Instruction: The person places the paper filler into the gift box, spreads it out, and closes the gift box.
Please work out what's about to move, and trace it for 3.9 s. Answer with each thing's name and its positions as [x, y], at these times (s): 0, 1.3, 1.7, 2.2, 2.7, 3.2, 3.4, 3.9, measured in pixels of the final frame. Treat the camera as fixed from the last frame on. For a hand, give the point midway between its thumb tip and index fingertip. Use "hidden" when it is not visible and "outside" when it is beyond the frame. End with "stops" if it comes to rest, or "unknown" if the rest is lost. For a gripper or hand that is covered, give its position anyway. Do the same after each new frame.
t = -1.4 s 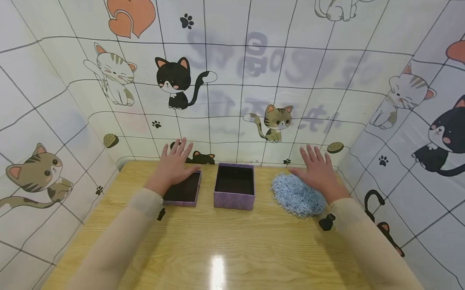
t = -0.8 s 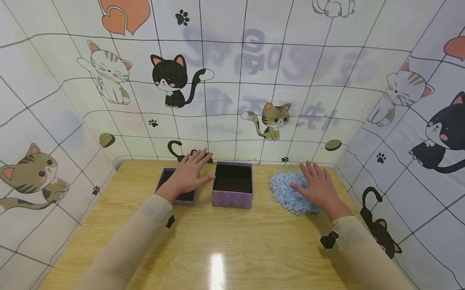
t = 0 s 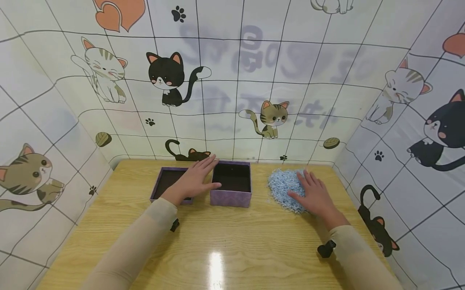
light blue shredded paper filler: [291, 190] [290, 189] [289, 189] [288, 187] [287, 182] [287, 178] [286, 176] [281, 173]
right hand: [296, 183] [294, 187] [295, 185] [297, 182] [297, 177] [296, 172] [295, 170] [288, 165]

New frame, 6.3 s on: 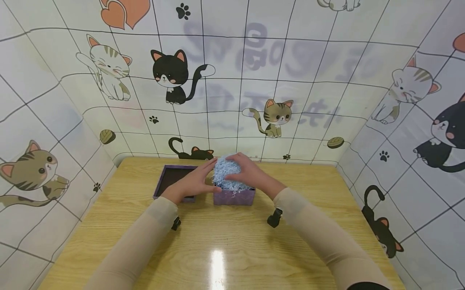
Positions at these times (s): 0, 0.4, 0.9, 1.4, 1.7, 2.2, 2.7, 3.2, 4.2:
right hand: [227, 169] [226, 175] [229, 172] [249, 167] [253, 170] [243, 168] [242, 169] [232, 176] [232, 183]

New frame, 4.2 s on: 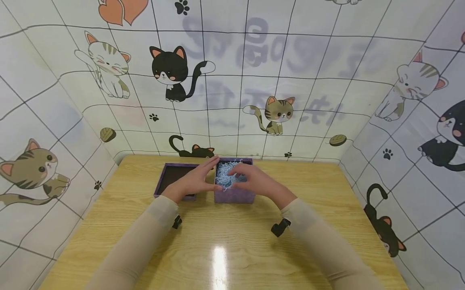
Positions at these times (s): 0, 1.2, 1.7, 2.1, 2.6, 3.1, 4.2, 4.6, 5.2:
right hand: [232, 182] [237, 179] [233, 173] [226, 176] [227, 177] [233, 168] [240, 159] [241, 158] [241, 173]

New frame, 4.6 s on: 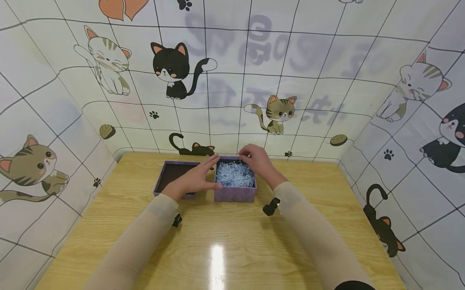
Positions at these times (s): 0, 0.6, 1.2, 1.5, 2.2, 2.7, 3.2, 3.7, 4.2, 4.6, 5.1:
light blue shredded paper filler: [235, 175] [232, 175] [233, 175] [228, 176] [225, 177] [233, 177] [224, 176] [230, 176] [224, 175] [231, 177] [226, 176]
right hand: [242, 157] [241, 172] [239, 171] [230, 178] [225, 180] [226, 167] [227, 175] [227, 172] [224, 176] [233, 178] [232, 179]

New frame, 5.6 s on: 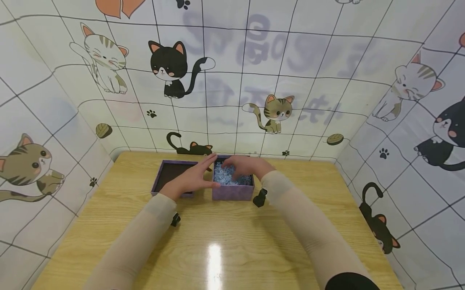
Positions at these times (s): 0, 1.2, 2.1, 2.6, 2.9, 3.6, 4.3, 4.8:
right hand: [228, 175] [222, 174] [230, 175] [222, 172] [222, 174] [233, 165] [241, 162] [239, 162]

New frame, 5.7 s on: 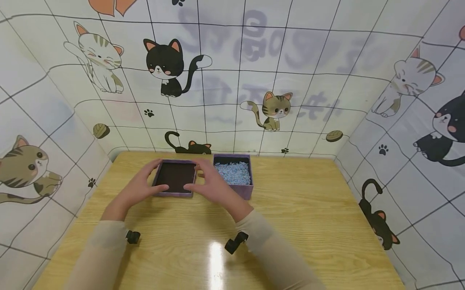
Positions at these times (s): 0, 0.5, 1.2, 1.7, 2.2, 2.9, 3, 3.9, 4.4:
shallow purple gift box lid: [175, 178] [175, 178] [174, 178] [175, 179] [171, 169] [184, 162] [189, 160] [216, 159] [224, 161]
left hand: [168, 173] [162, 177] [163, 182] [163, 183] [158, 174] [171, 168] [175, 169] [201, 165] [209, 166]
right hand: [190, 172] [183, 181] [190, 185] [190, 186] [188, 176] [204, 167] [209, 166] [236, 166] [250, 166]

